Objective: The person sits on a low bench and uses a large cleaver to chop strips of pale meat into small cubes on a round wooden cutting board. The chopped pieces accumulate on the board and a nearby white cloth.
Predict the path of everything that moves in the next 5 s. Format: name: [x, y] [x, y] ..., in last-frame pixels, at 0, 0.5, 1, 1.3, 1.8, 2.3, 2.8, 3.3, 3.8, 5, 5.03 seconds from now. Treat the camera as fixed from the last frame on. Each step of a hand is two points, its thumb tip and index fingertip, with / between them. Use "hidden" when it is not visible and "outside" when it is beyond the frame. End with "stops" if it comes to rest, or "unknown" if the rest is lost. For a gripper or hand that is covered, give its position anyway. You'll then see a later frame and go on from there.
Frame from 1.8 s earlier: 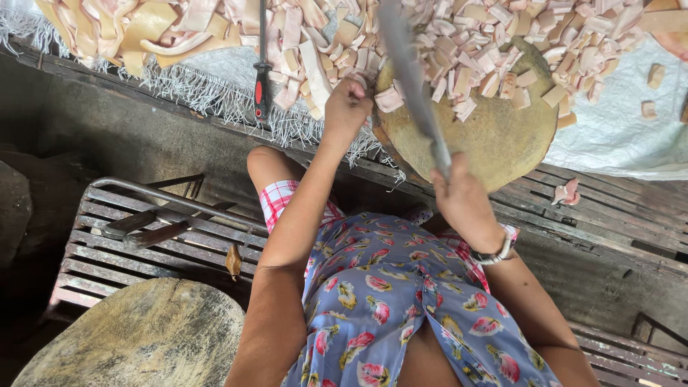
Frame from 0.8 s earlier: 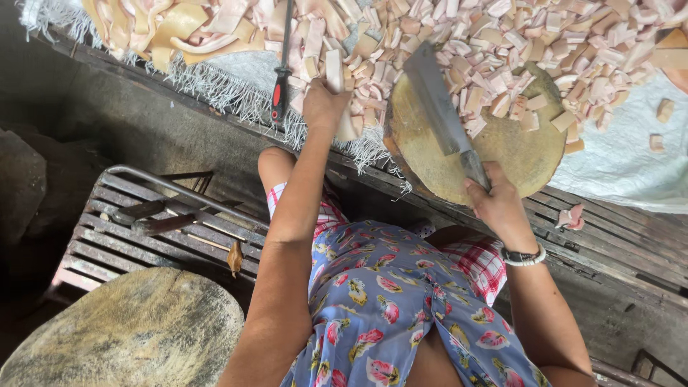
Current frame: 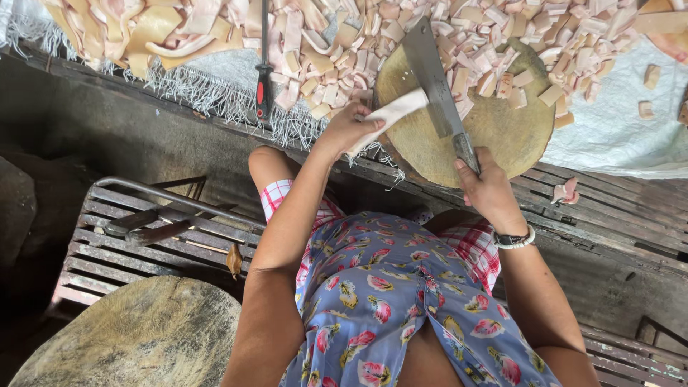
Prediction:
large steel cleaver: [439, 97] [433, 111] [421, 107] [448, 80] [439, 87] [420, 109] [412, 111] [463, 68] [439, 83] [416, 100] [417, 100]
long pale meat strip: [384, 118] [378, 115] [376, 117] [371, 118] [372, 121] [371, 120] [382, 113] [395, 103] stops
left hand: [382, 123]/[373, 117] [372, 119]/[369, 116] [371, 120]/[368, 115] [374, 117]/[371, 114] [379, 116]/[371, 111] [370, 114]/[367, 109] [376, 112]/[371, 108] [391, 95]/[381, 90] [376, 105]/[378, 97] [387, 112]/[376, 104] [387, 111]/[377, 103]
right hand: [456, 162]/[464, 158] [457, 173]/[468, 163] [448, 173]/[462, 160] [463, 170]/[471, 164] [459, 177]/[467, 172] [444, 178]/[452, 171] [436, 177]/[450, 163] [469, 158]/[479, 149] [457, 160]/[467, 154] [445, 170]/[459, 155] [446, 169]/[458, 156]

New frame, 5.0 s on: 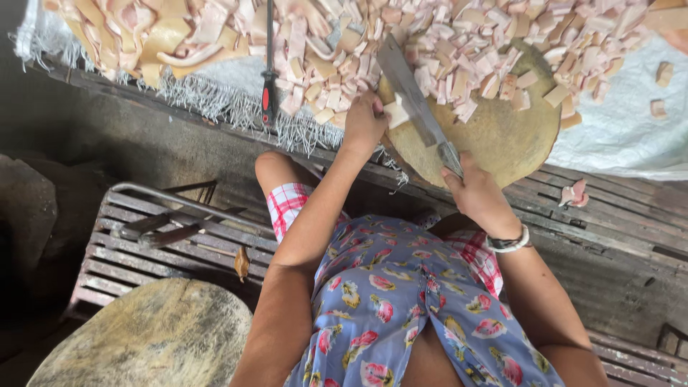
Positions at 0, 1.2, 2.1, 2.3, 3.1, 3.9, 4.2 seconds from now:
large steel cleaver: [416, 105] [408, 115] [395, 62] [398, 67] [432, 104] [429, 107] [425, 97]
pale meat strip: hidden hidden hidden [310, 39] [395, 97] [383, 116] [389, 112]
left hand: [388, 116]/[378, 109] [381, 124]/[375, 122] [325, 65]/[322, 45] [325, 58]/[323, 54] [369, 111]/[383, 97] [367, 134]/[378, 120] [370, 132]/[381, 116]
right hand: [446, 172]/[458, 159] [433, 178]/[450, 166] [424, 135]/[434, 122] [426, 143]/[438, 133] [453, 169]/[460, 167] [450, 175]/[460, 172] [443, 174]/[460, 165]

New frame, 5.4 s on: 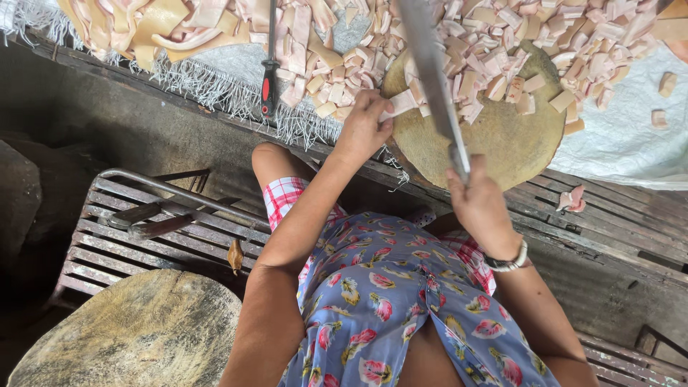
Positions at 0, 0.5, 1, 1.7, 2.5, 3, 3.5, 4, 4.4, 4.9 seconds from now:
large steel cleaver: [435, 81] [445, 79] [436, 94] [417, 117] [465, 80] [444, 99] [440, 95] [432, 104] [417, 116] [456, 79]
pale pink meat strip: hidden hidden hidden [318, 16] [385, 116] [383, 121] [385, 118] [389, 120] [392, 116] [397, 116]
left hand: [387, 122]/[387, 112] [392, 119]/[381, 110] [394, 108]/[391, 104] [322, 38]/[316, 33] [357, 122]/[355, 114] [360, 129]/[358, 122] [367, 123]/[365, 118] [377, 123]/[375, 117] [383, 121]/[378, 113] [392, 117]/[385, 114]
right hand: [447, 172]/[464, 164] [460, 169]/[473, 160] [455, 169]/[464, 164] [443, 186]/[452, 177] [475, 166]/[484, 160] [465, 176]/[475, 172] [460, 174]/[471, 169] [452, 175]/[465, 167] [442, 179]/[458, 165] [458, 173]/[473, 164]

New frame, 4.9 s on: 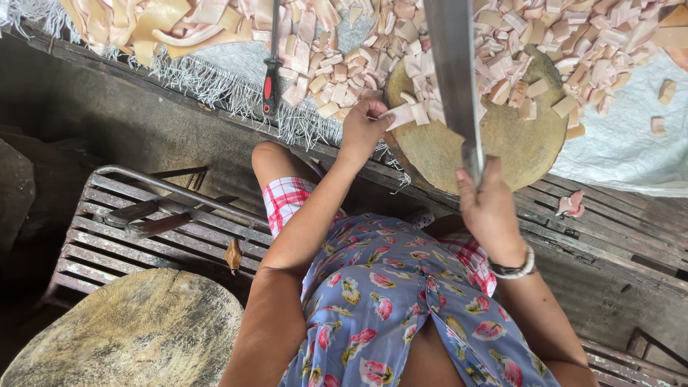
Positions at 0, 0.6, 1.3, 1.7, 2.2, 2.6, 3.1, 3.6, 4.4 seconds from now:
large steel cleaver: [458, 81] [461, 80] [467, 75] [573, 15] outside outside outside outside [443, 31]
honing steel with red and black handle: [274, 51] [274, 51] [274, 51] [274, 51] [274, 51] [274, 51] [274, 51] [274, 51] [285, 37]
heap of chopped meat cubes: [427, 82] [427, 82] [429, 86] [464, 56] outside outside outside stops
left hand: [392, 117]/[385, 114] [386, 108]/[384, 102] [404, 110]/[404, 102] [491, 126]/[495, 70] [538, 17]/outside outside outside outside [330, 28]/[334, 10]
right hand: [458, 175]/[473, 166] [468, 169]/[480, 159] [473, 158]/[480, 153] [548, 103]/[561, 98] [618, 46]/[631, 45] [610, 31]/[620, 29] [574, 23]/[586, 21] [496, 53]/[504, 43] [457, 118]/[464, 112]

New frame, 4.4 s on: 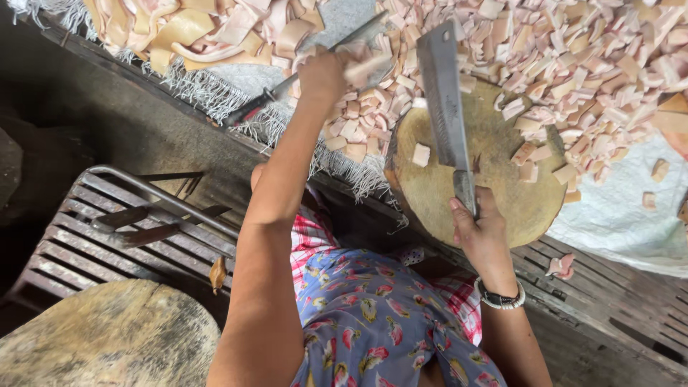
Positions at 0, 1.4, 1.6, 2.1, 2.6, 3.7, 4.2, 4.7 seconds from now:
large steel cleaver: [448, 116] [435, 145] [441, 146] [451, 169] [475, 161] [456, 163] [440, 162] [438, 167]
honing steel with red and black handle: [292, 80] [282, 91] stops
thin whitish meat strip: hidden [346, 65] [368, 61] [430, 136] [401, 155] [400, 154] [390, 154] [393, 155]
left hand: [338, 81]/[345, 64] [384, 82]/[383, 78] [391, 66]/[386, 64] [415, 140]/[417, 133] [394, 167]/[378, 153] [377, 156]/[380, 158] [371, 155]/[375, 154] [377, 155]/[382, 150]
right hand: [452, 202]/[460, 196] [435, 216]/[448, 213] [438, 217]/[450, 214] [451, 236]/[451, 235] [460, 243]/[474, 232] [455, 242]/[462, 235] [448, 238]/[459, 232] [446, 242]/[456, 238]

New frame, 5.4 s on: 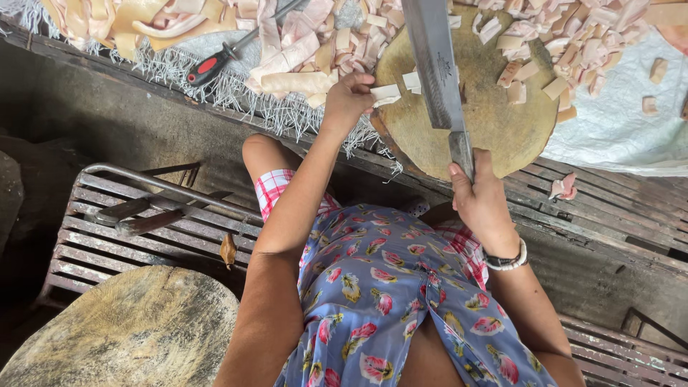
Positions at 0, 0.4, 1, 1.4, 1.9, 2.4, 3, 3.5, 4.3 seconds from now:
large steel cleaver: [439, 77] [404, 96] [408, 93] [435, 93] [438, 93] [475, 75] [431, 80] [457, 73] [424, 84]
long cream meat strip: [297, 83] [297, 83] [300, 82] [300, 83] [390, 103] [383, 105] stops
left hand: [375, 98]/[372, 80] [371, 99]/[359, 84] [316, 78]/[317, 60] [307, 87]/[298, 76] [385, 115]/[386, 93] [365, 115]/[356, 105] [366, 117]/[359, 108] [373, 112]/[366, 103] [380, 107]/[370, 97]
right hand: [451, 168]/[464, 160] [433, 173]/[442, 167] [433, 174]/[441, 163] [450, 167]/[458, 162] [450, 166]/[459, 162] [467, 168]/[483, 159] [439, 167]/[457, 156] [453, 166]/[467, 159] [447, 169]/[460, 161]

